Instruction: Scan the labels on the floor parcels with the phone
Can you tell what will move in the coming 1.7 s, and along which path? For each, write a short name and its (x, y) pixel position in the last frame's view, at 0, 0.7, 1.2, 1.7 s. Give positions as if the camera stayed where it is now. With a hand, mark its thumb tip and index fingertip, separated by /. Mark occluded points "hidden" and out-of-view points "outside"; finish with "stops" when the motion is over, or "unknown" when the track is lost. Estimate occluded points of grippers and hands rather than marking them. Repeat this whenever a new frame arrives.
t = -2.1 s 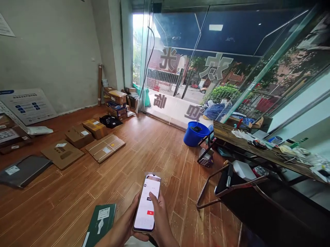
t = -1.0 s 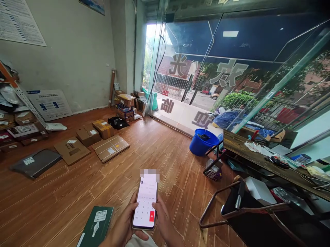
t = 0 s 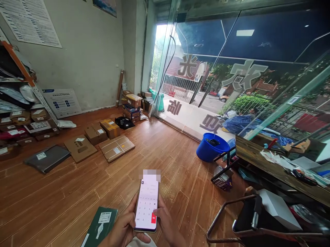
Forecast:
smartphone: (148, 202) (136, 166) (141, 134) (133, 124)
left hand: (138, 224)/(140, 191) (130, 174)/(131, 164) (138, 139)/(133, 138) (131, 127)/(127, 127)
right hand: (153, 211)/(149, 191) (141, 164)/(138, 158) (145, 134)/(140, 131) (136, 121)/(132, 121)

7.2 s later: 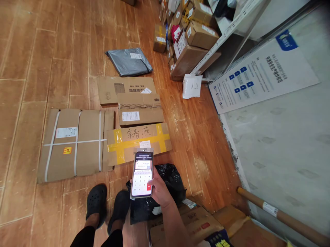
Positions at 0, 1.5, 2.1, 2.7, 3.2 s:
smartphone: (142, 174) (131, 182) (128, 183) (127, 182) (125, 181)
left hand: (129, 192)/(133, 188) (128, 197)/(132, 192) (121, 198)/(125, 191) (99, 196)/(103, 181) (101, 195)/(105, 181)
right hand: (147, 184)/(144, 163) (130, 199)/(135, 172) (126, 196)/(131, 173) (123, 206)/(130, 171) (121, 207)/(128, 172)

